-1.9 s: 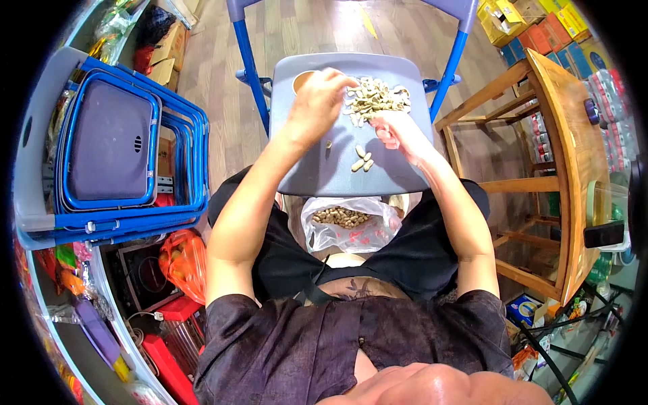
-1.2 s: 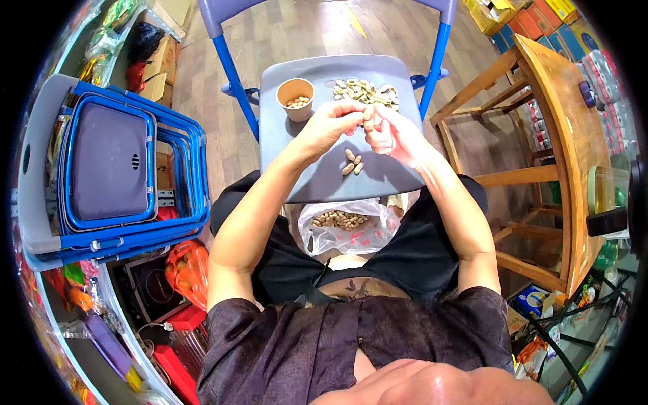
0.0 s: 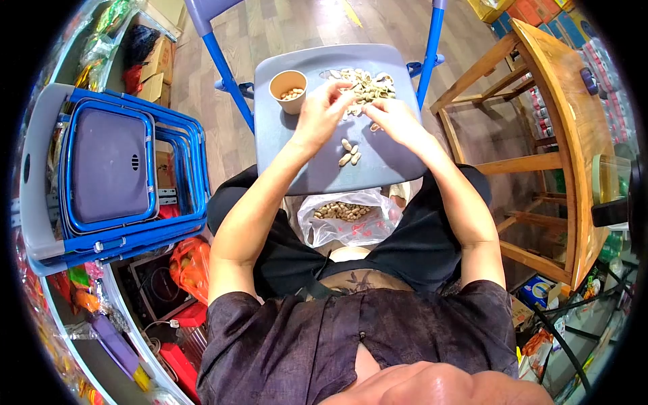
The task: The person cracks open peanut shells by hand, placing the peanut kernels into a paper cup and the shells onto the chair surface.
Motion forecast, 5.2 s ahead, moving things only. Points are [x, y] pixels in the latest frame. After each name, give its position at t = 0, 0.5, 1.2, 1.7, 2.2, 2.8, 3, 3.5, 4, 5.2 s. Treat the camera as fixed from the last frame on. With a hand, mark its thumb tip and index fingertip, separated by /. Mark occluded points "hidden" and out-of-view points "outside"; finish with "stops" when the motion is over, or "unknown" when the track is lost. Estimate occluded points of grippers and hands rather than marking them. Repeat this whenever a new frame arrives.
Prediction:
peanut in shell: [346, 145] [348, 142] [359, 103] [358, 104] [359, 104] [364, 112] [364, 113] [362, 119] [357, 110] [357, 106]
left hand: [352, 95]/[351, 92] [305, 73]/[316, 80] [354, 112]/[354, 98] [359, 108]/[358, 101] [359, 111]/[357, 106] [362, 117]/[361, 113] [362, 118]/[361, 114] [358, 125]/[356, 120] [350, 102]/[354, 100] [357, 105]/[362, 105]
right hand: [363, 107]/[367, 121] [342, 148]/[356, 145] [364, 102]/[357, 117] [366, 98]/[357, 118] [365, 100]/[355, 122] [370, 108]/[359, 126] [370, 110]/[360, 127] [364, 120]/[370, 137] [364, 109]/[359, 123] [360, 109]/[357, 123]

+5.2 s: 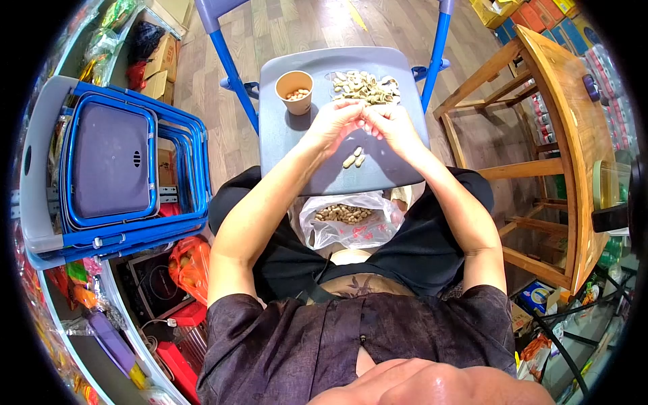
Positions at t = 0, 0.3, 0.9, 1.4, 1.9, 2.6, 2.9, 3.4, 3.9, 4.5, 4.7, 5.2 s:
long peanut in shell: [348, 161] [348, 161] [348, 161] [345, 163] [365, 105] [361, 101] [361, 106] [361, 107] [363, 107] [367, 109] [360, 109] [357, 114]
left hand: [363, 108]/[368, 107] [360, 110]/[366, 108] [322, 82]/[329, 71] [299, 84]/[302, 78] [362, 115]/[368, 98] [356, 105]/[351, 97] [360, 113]/[357, 105] [362, 113]/[360, 104] [363, 113]/[362, 110] [364, 111]/[362, 112] [355, 101]/[357, 102] [354, 107]/[363, 110]
right hand: [365, 111]/[362, 125] [365, 117]/[364, 121] [365, 149]/[363, 143] [353, 165]/[351, 158] [379, 101]/[377, 112] [375, 100]/[370, 113] [369, 104]/[369, 118] [369, 101]/[361, 121] [368, 101]/[358, 122] [368, 105]/[360, 125] [367, 106]/[357, 122] [367, 107]/[368, 132]

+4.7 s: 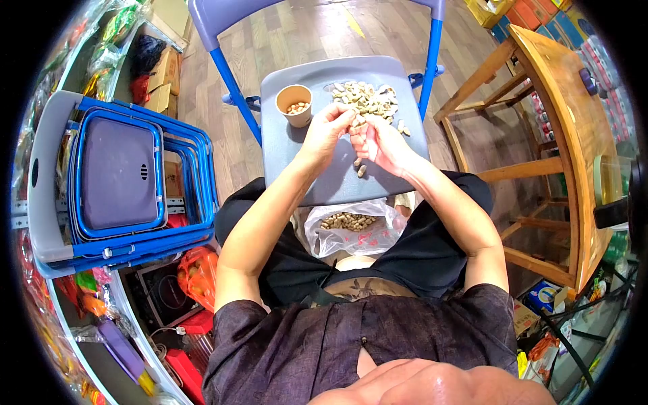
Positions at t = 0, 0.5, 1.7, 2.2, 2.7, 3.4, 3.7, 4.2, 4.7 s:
small peanut in shell: [357, 163] [357, 163] [357, 163] [357, 163] [357, 163] [360, 157] [363, 132] stops
left hand: [352, 113]/[354, 114] [351, 119]/[360, 121] [364, 134]/[369, 126] [348, 134]/[356, 132] [299, 102]/[303, 96] [357, 159]/[352, 152] [360, 139]/[364, 135] [364, 136]/[365, 131] [361, 134]/[360, 134]
right hand: [364, 117]/[355, 133] [364, 118]/[366, 142] [366, 128]/[368, 141] [384, 123]/[390, 115] [374, 142]/[376, 137] [383, 132]/[385, 133] [377, 130]/[371, 151] [369, 124]/[368, 145] [367, 124]/[363, 147]

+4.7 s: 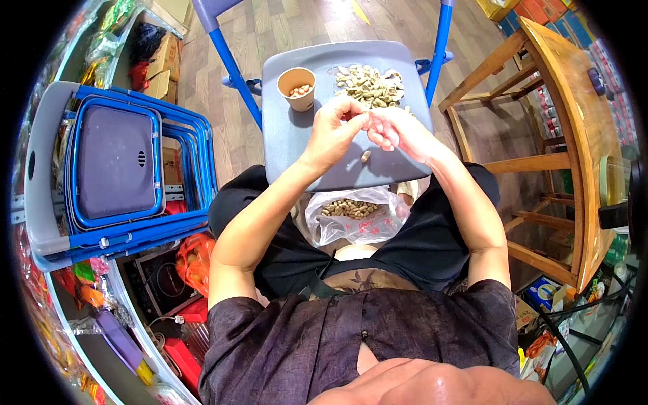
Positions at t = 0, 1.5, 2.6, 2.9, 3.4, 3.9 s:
small peanut in shell: [369, 113] [373, 126] [369, 109] [371, 118] [372, 117] [369, 109]
left hand: [366, 117]/[366, 117] [371, 132]/[367, 132] [366, 118]/[368, 109] [367, 121]/[363, 115] [370, 125]/[363, 124] [364, 107]/[369, 122]
right hand: [373, 107]/[368, 131] [371, 126]/[380, 142] [374, 113]/[376, 128] [372, 118]/[377, 133] [373, 121]/[382, 135] [380, 119]/[387, 130]

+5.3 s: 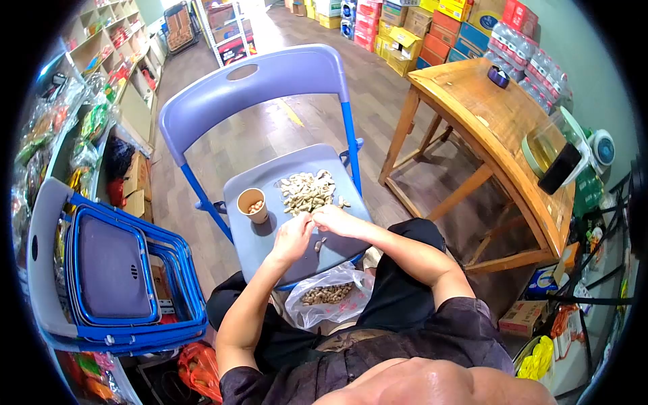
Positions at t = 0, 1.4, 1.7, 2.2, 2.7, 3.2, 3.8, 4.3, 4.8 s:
small peanut in shell: [311, 216] [314, 210] [309, 224] [300, 248] hidden hidden hidden hidden hidden
left hand: [313, 223]/[309, 223] [308, 209]/[313, 213] [309, 223]/[309, 227] [299, 247]/[301, 249] [298, 229]/[300, 228] [302, 211]/[305, 212] [278, 205]/[300, 205] [277, 204]/[303, 204] [232, 183]/[246, 179]
right hand: [313, 217]/[317, 226] [315, 211]/[316, 218] [311, 223]/[314, 236] [302, 247]/[308, 258] [314, 214]/[322, 217] [339, 211]/[341, 210] [338, 207]/[337, 204] [309, 220]/[309, 214] [320, 243]/[311, 241]

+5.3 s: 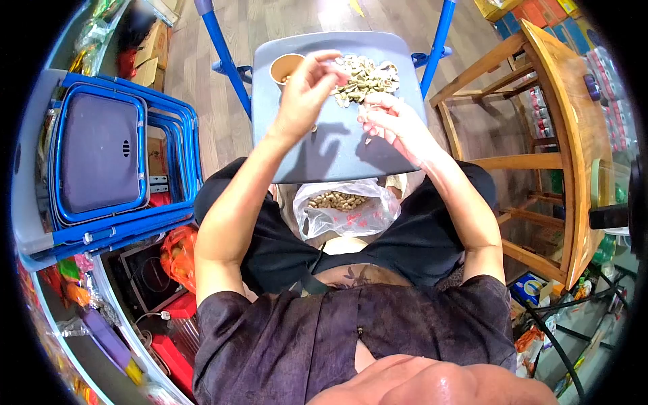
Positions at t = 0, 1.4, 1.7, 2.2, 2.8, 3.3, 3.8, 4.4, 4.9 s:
left hand: [337, 75]/[342, 57] [370, 105]/[363, 75] [368, 107]/[363, 81] [361, 102]/[359, 79] [351, 96]/[347, 67] [331, 96]/[333, 79] [341, 139]/[353, 125] [328, 127]/[341, 121] [345, 147]/[349, 139]
right hand: [366, 118]/[362, 105] [379, 103]/[373, 96] [377, 105]/[370, 97] [372, 110]/[368, 99] [383, 134]/[377, 133] [355, 189]/[343, 187] [335, 200]/[331, 201] [331, 210]/[333, 209] [331, 213]/[333, 212]

